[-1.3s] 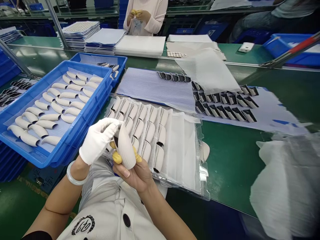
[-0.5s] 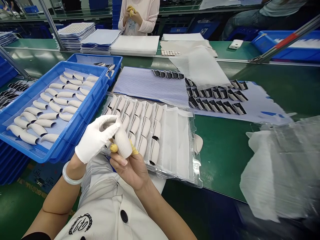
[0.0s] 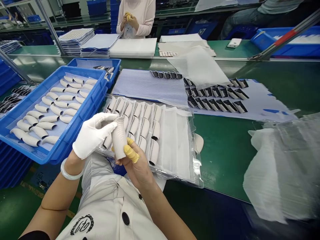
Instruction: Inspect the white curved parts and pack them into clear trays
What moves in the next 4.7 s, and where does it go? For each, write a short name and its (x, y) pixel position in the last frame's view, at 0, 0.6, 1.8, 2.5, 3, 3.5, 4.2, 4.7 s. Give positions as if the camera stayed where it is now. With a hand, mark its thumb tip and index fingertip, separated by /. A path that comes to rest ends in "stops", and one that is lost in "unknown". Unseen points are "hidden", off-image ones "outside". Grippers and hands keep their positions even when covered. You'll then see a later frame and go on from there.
white curved ribbed part: (119, 139) (131, 137) (173, 117) (167, 116) stops
white curved shell: (50, 140) (50, 140) (50, 140) (50, 140) (50, 140) (53, 135) (59, 125) (96, 118)
white curved shell: (66, 119) (66, 119) (66, 119) (66, 119) (66, 119) (65, 119) (68, 122) (102, 121)
left hand: (117, 123)/(116, 117) (131, 119)/(124, 124) (173, 106)/(171, 108) (164, 95)/(164, 95) (53, 134)/(56, 131) unknown
right hand: (124, 143)/(118, 141) (153, 138)/(143, 139) (181, 127)/(180, 123) (171, 127)/(169, 123) (149, 121)/(147, 117) (70, 122)/(72, 119) (76, 128)/(74, 128) (102, 136)/(104, 125)

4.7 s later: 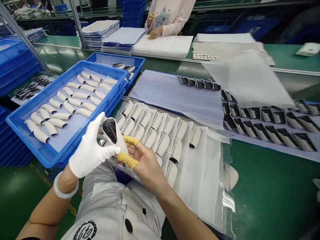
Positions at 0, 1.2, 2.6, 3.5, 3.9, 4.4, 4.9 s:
white curved shell: (112, 139) (130, 147) (126, 147) (128, 151) (134, 147) (132, 151) (134, 148)
white curved shell: (118, 140) (131, 146) (128, 148) (129, 150) (135, 146) (134, 151) (135, 147)
left hand: (115, 141)/(107, 114) (120, 124)/(119, 127) (133, 138)/(128, 130) (132, 125)/(127, 128) (141, 165)/(137, 122) (129, 125)/(130, 130) (144, 152)/(137, 126)
right hand: (114, 157)/(117, 140) (138, 153)/(118, 155) (121, 159)/(124, 141) (131, 158)/(124, 147) (140, 154)/(128, 148) (143, 156)/(126, 156) (143, 152)/(129, 157)

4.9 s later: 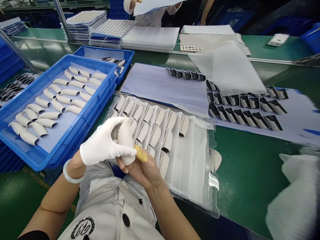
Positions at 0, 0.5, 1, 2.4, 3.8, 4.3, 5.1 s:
white curved shell: (126, 141) (125, 141) (127, 141) (124, 143) (129, 141) (146, 139) (191, 147)
white curved shell: (127, 141) (127, 141) (128, 141) (125, 143) (133, 141) (150, 139) (192, 147)
left hand: (135, 145)/(128, 120) (129, 135)/(127, 119) (129, 137)/(126, 118) (126, 120)/(122, 121) (131, 126)/(132, 118) (147, 121)/(138, 127) (188, 131)/(183, 133)
right hand: (135, 145)/(122, 151) (134, 146)/(120, 148) (135, 144)/(122, 148) (127, 141)/(116, 141) (130, 148)/(130, 133) (174, 151)/(161, 146) (193, 160)/(196, 159)

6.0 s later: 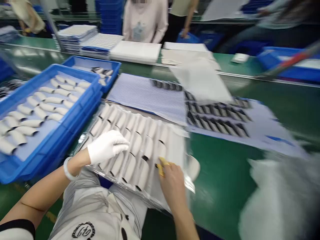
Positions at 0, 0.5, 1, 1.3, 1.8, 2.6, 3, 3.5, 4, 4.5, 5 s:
white curved shell: (55, 117) (55, 117) (52, 118) (11, 124) (40, 151) (71, 141) (68, 146) (74, 146) (71, 148) (74, 153) (69, 149)
white curved shell: (62, 111) (62, 111) (67, 105) (65, 102) (48, 146) (77, 142) (74, 146) (77, 146) (74, 147) (77, 153) (73, 149)
left hand: (128, 147)/(128, 147) (46, 116)/(49, 114) (53, 117)/(51, 120) (14, 120)/(21, 122) (42, 142)/(50, 146) (83, 150)/(77, 123) (71, 127)/(77, 126) (69, 126)/(74, 123) (64, 127)/(76, 131) (82, 135)/(80, 138) (78, 129)/(75, 134)
right hand: (161, 166)/(158, 161) (119, 137)/(118, 133) (69, 106)/(72, 104) (68, 105)/(71, 101) (52, 157)/(56, 148) (73, 156)/(81, 139) (70, 159)/(79, 143) (88, 149)/(77, 155) (88, 154)/(74, 157) (81, 143)/(79, 149) (67, 167)/(77, 140)

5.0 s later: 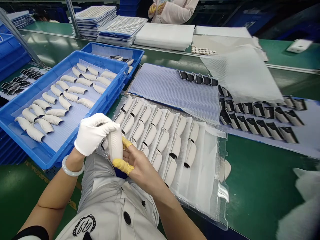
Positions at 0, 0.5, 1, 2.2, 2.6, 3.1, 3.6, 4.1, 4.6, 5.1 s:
white curved shell: (115, 145) (114, 145) (116, 145) (121, 144) (125, 143) (122, 144) (124, 146) (125, 145) (128, 144) (127, 140)
white curved shell: (117, 145) (120, 143) (118, 145) (123, 143) (126, 142) (124, 143) (125, 146) (126, 145) (129, 144) (128, 140)
left hand: (118, 123)/(113, 128) (120, 125)/(118, 126) (115, 118)/(115, 125) (112, 120)/(117, 123) (125, 133)/(122, 122) (116, 121)/(118, 123) (126, 125)/(122, 126) (132, 131)/(125, 122) (134, 136)/(123, 127) (127, 126)/(124, 123)
right hand: (110, 163)/(111, 134) (114, 155)/(114, 138) (112, 158)/(112, 139) (130, 151)/(116, 149) (135, 147)/(120, 151) (134, 147)/(118, 152) (134, 148)/(117, 151) (133, 147)/(119, 147) (125, 150)/(121, 146) (136, 141)/(122, 142)

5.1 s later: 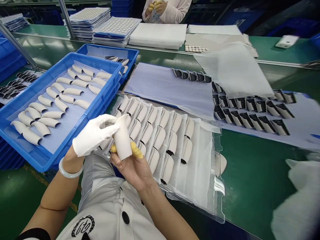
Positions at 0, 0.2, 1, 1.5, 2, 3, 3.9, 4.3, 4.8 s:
white curved shell: (122, 139) (124, 138) (155, 143) (208, 163) (225, 193) hidden hidden hidden (172, 170)
white curved shell: (123, 139) (125, 138) (159, 142) (210, 163) (227, 194) hidden hidden hidden (173, 170)
white curved shell: (81, 104) (81, 104) (81, 104) (81, 104) (81, 104) (81, 104) (63, 113) (70, 127) (96, 137)
white curved shell: (94, 89) (94, 89) (94, 89) (94, 89) (94, 89) (94, 89) (94, 90) (84, 95) (102, 134)
left hand: (121, 125)/(119, 122) (122, 124)/(122, 117) (138, 122)/(129, 128) (167, 132)/(163, 132) (191, 163)/(182, 163) (73, 107)/(75, 107) (52, 107)/(55, 109) (57, 121)/(60, 120) (87, 131)/(92, 132)
right hand: (130, 139)/(117, 141) (128, 142)/(120, 139) (160, 147)/(153, 148) (174, 163)/(180, 167) (205, 193)/(201, 190) unknown

